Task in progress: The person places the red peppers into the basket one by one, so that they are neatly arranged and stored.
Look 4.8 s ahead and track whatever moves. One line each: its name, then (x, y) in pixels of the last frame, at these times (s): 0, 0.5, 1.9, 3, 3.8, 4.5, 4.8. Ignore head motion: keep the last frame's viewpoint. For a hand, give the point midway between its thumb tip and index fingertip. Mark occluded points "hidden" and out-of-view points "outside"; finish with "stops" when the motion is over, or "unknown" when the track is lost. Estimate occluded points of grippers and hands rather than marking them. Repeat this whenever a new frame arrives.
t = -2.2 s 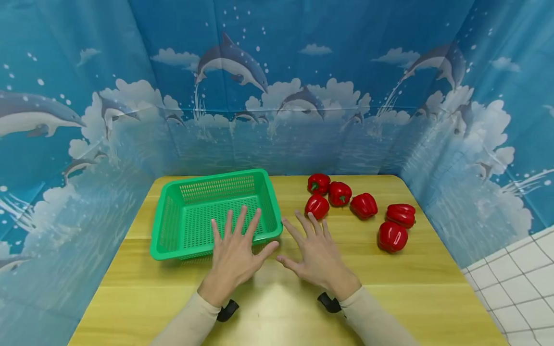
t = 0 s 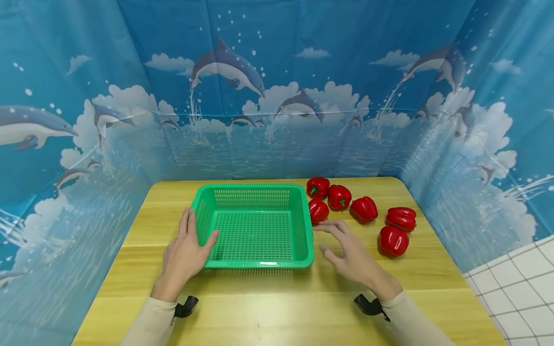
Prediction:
red bell pepper: (318, 211) (318, 211) (320, 212) (327, 210) (324, 193) (266, 196) (250, 199)
right hand: (326, 238) (328, 209) (327, 212) (336, 210) (334, 194) (273, 199) (256, 202)

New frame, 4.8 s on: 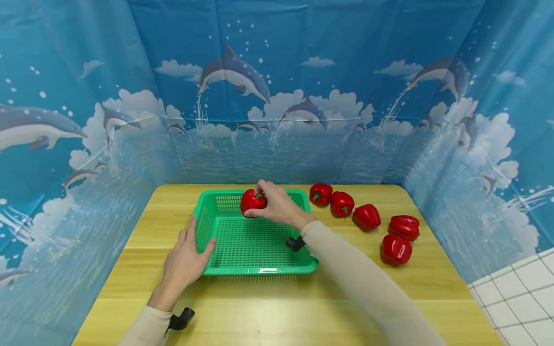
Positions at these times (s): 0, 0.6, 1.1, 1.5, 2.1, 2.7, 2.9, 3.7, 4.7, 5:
red bell pepper: (254, 203) (234, 216) (221, 218) stops
right hand: (259, 206) (241, 220) (232, 222) (233, 219) (254, 213) (284, 215) (294, 218) (340, 237) (394, 237) (398, 238)

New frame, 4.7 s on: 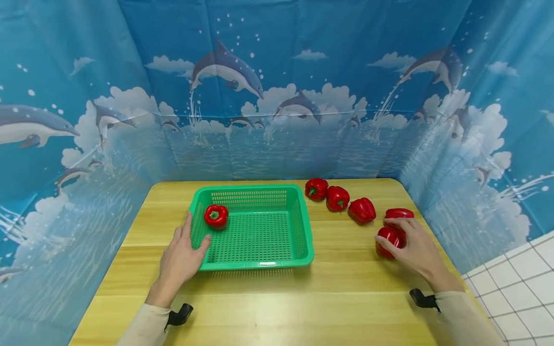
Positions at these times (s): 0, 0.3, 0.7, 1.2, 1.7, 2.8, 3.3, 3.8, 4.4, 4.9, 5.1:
red bell pepper: (390, 241) (391, 241) (391, 242) (389, 242) (381, 238) (359, 222) (336, 210) (313, 204) (281, 201) (258, 206) (253, 207)
right hand: (389, 231) (393, 232) (392, 234) (391, 236) (384, 235) (362, 219) (336, 206) (311, 203) (281, 201) (261, 205) (257, 206)

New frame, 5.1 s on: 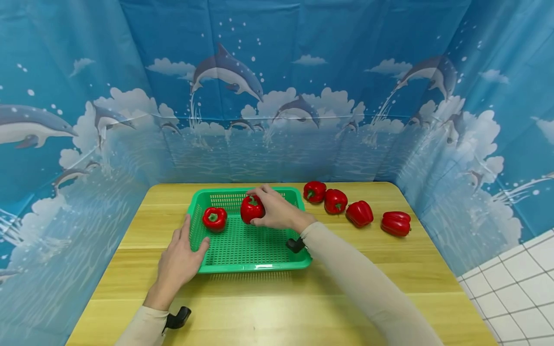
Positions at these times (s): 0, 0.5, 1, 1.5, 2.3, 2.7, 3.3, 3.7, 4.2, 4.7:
red bell pepper: (253, 210) (244, 213) (241, 214) stops
right hand: (256, 208) (248, 212) (246, 215) (244, 216) (247, 214) (252, 211) (274, 200) (295, 193) (316, 188) (318, 192)

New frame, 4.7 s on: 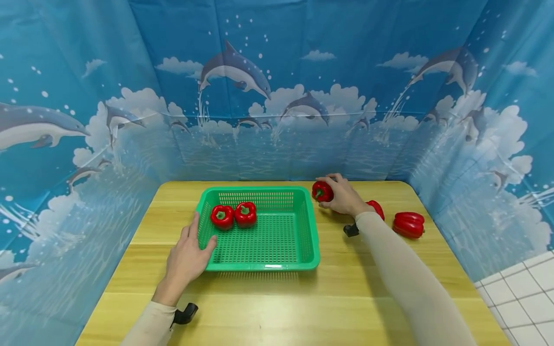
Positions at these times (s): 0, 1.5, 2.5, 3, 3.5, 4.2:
red bell pepper: (322, 191) (323, 191) (324, 188) (326, 187) (322, 187) (306, 191)
right hand: (327, 191) (328, 192) (331, 188) (333, 187) (330, 188) (313, 193)

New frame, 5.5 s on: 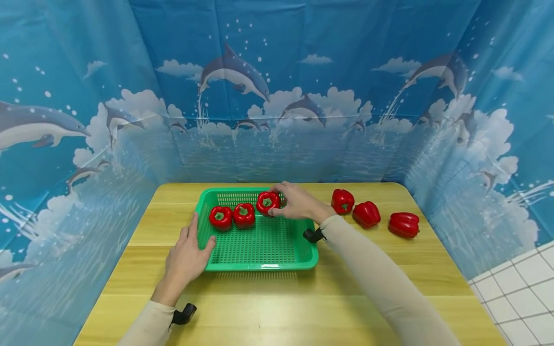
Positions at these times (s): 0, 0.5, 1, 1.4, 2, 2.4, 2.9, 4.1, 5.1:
red bell pepper: (343, 201) (343, 201) (343, 201) (343, 201) (343, 201) (343, 201) (343, 201) (335, 204) (331, 203)
right hand: (277, 202) (277, 209) (276, 208) (279, 211) (289, 203) (306, 194) (333, 194) (341, 203) (337, 202)

